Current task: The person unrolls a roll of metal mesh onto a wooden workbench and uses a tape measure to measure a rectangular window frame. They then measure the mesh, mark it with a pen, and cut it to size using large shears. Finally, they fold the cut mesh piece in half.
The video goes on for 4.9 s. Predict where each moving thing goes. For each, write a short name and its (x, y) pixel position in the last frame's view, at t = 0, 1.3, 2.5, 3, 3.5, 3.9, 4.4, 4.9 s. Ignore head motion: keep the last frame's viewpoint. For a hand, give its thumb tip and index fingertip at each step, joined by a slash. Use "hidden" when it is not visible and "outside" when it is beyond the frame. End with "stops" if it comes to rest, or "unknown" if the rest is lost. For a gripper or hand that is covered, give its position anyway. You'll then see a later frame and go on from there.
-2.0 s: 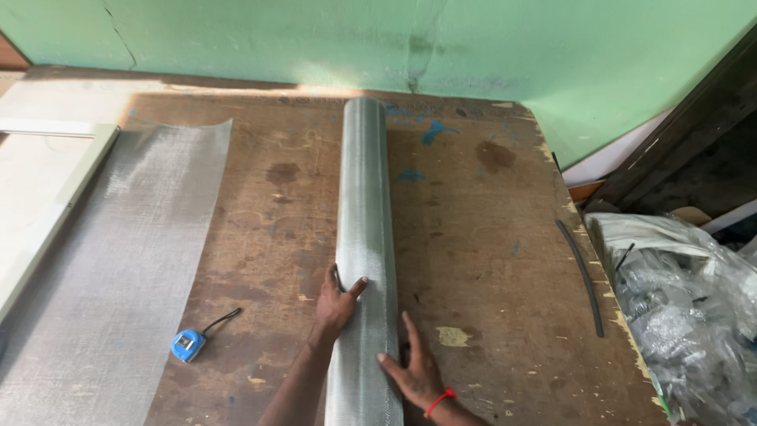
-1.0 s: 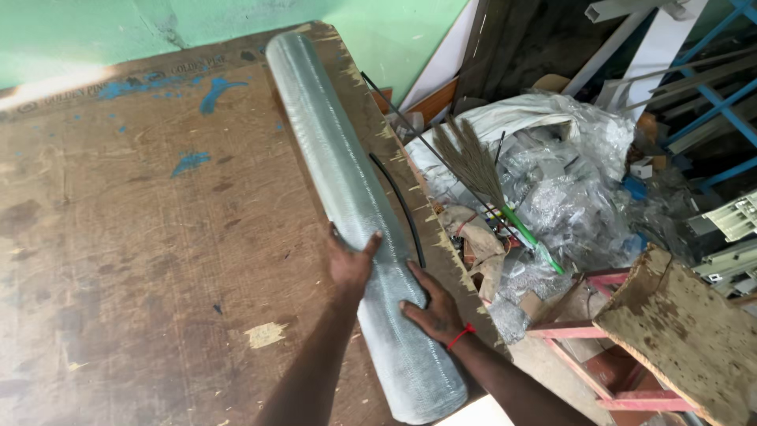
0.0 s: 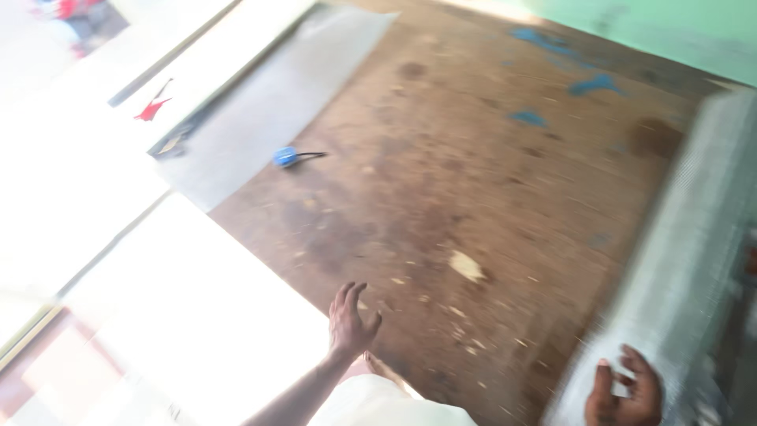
rectangular metal mesh sheet: (274, 106) (273, 97) (108, 33) stops
blue tape measure: (285, 156) (321, 179) hidden hidden hidden hidden (173, 124) (180, 108)
left hand: (378, 310)/(362, 279) (218, 214)/(232, 191) (237, 208)/(249, 195) unknown
right hand: (597, 358)/(618, 353) (310, 181)/(325, 168) (325, 194)/(329, 193) unknown

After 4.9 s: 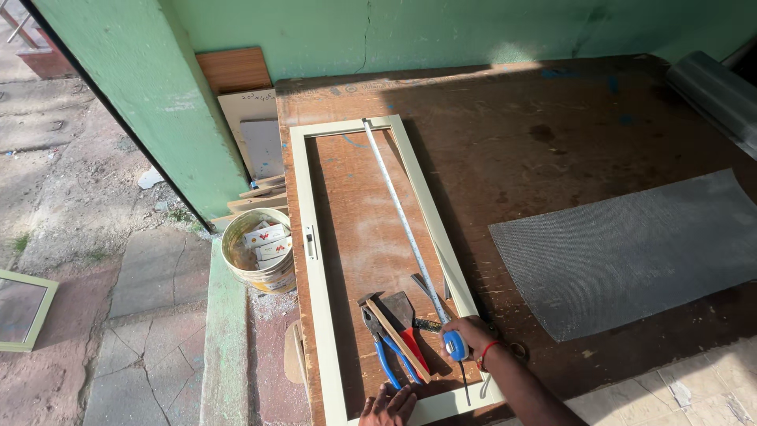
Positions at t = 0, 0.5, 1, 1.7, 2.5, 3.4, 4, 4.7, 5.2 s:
blue tape measure: (454, 344) (464, 340) (465, 359) outside outside outside outside outside outside
left hand: (409, 410)/(412, 393) (410, 409)/(411, 392) outside/(409, 414) outside/(420, 422) outside/(420, 425) outside outside/(426, 423) outside/(479, 404) (506, 362)/(510, 337)
right hand: (445, 327)/(443, 335) (456, 320)/(453, 330) (459, 337)/(457, 348) outside outside outside outside (577, 414)/(572, 422) outside

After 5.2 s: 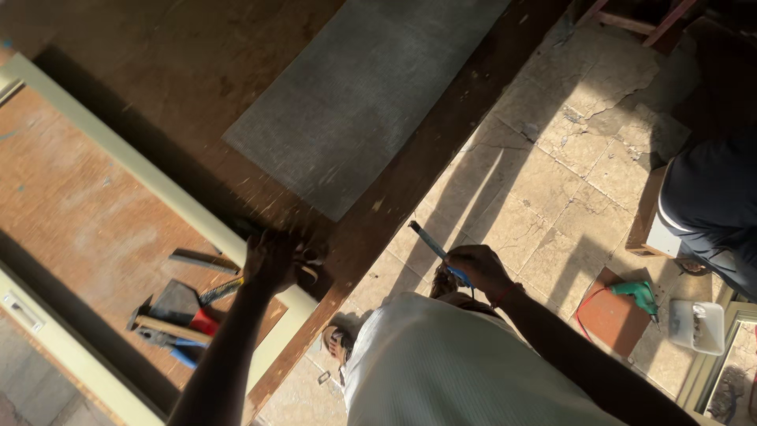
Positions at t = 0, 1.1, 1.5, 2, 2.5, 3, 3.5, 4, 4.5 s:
blue tape measure: (459, 273) (574, 44) outside outside (497, 30) (446, 96) (443, 101) (517, 1) outside
large brass-handled shears: (296, 254) (546, 21) outside outside outside outside outside outside outside
left hand: (298, 262)/(296, 234) (573, 26)/(583, 1) (543, 27)/outside (518, 30)/(509, 29) (403, 139)/(407, 136) (357, 200)/(357, 200) (356, 202)/(358, 202) (353, 184)/(362, 185) (333, 220)/(338, 220)
right hand: (449, 255)/(445, 261) (558, 19)/(547, 27) outside outside (490, 43)/(484, 41) (435, 105)/(437, 104) (431, 112)/(432, 108) (507, 11)/(510, 6) outside

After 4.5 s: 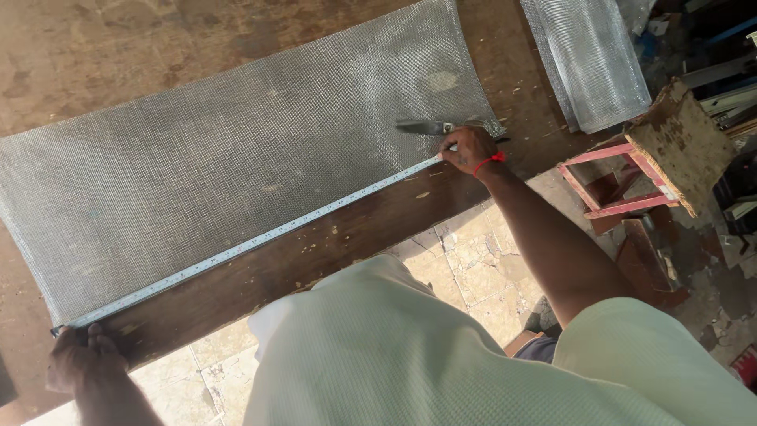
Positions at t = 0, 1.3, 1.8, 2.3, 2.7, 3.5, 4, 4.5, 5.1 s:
blue tape measure: (455, 151) (481, 147) (479, 145) (475, 143) (473, 146) stops
large brass-handled shears: (445, 128) (447, 131) (447, 131) (447, 131) (447, 131) (441, 132) (432, 117) stops
left hand: (66, 327)/(74, 329) (55, 326)/(66, 310) (71, 325)/(73, 314) unknown
right hand: (441, 157)/(444, 152) (465, 155)/(473, 148) (464, 152)/(470, 147) (459, 154)/(468, 147) (457, 157)/(466, 149) (460, 153)/(463, 149) stops

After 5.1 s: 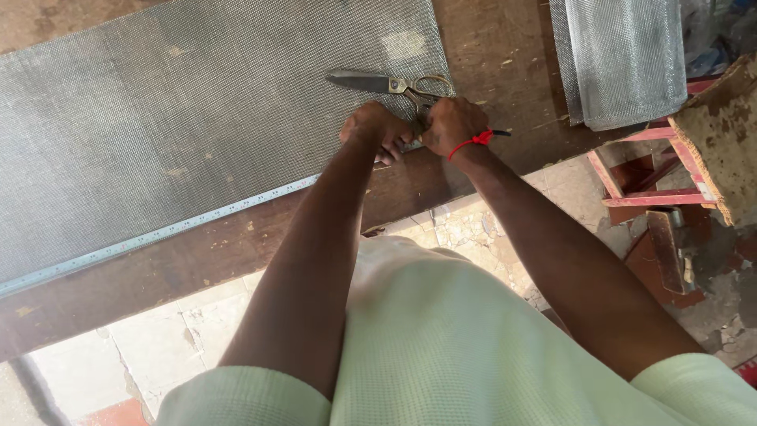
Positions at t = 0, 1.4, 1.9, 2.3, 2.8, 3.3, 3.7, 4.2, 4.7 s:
blue tape measure: (438, 133) (435, 135) (436, 134) (434, 140) (411, 198) (480, 161) (532, 113) stops
large brass-handled shears: (396, 85) (396, 85) (396, 85) (396, 85) (396, 85) (396, 85) (396, 85) (409, 92) (486, 185)
right hand: (431, 134)/(433, 129) (430, 135)/(434, 130) (426, 136)/(433, 128) (424, 145)/(428, 139) (394, 196)/(399, 191) (473, 136)/(474, 143) (466, 105)/(464, 90) (434, 112)/(436, 105) (494, 201)/(475, 216)

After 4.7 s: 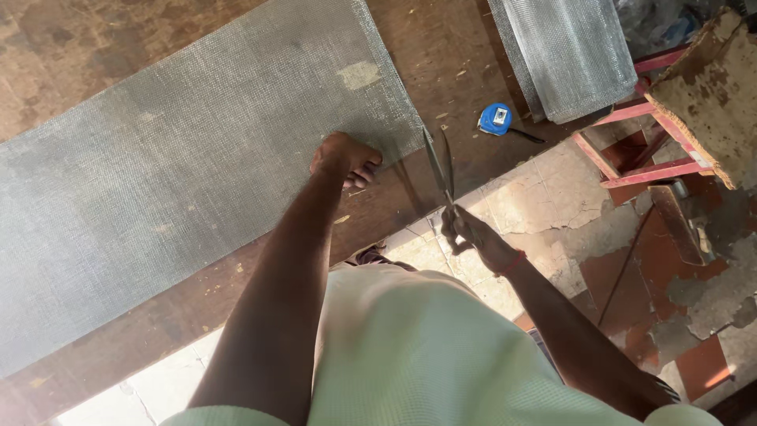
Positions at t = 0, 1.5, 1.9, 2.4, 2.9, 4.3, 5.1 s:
large brass-handled shears: (450, 199) (413, 221) (412, 226) (409, 225) (409, 226) (400, 206) (396, 216)
left hand: (377, 163)/(370, 171) (372, 164)/(365, 172) (371, 165)/(364, 172) (370, 166)/(361, 171) (369, 166)/(361, 173) (372, 168)/(362, 173) (362, 177)/(377, 181)
right hand: (459, 213)/(445, 229) (431, 228)/(416, 254) (419, 236)/(413, 256) (416, 237)/(418, 257) (410, 249)/(414, 259) (403, 222)/(413, 237) (403, 238)/(411, 258)

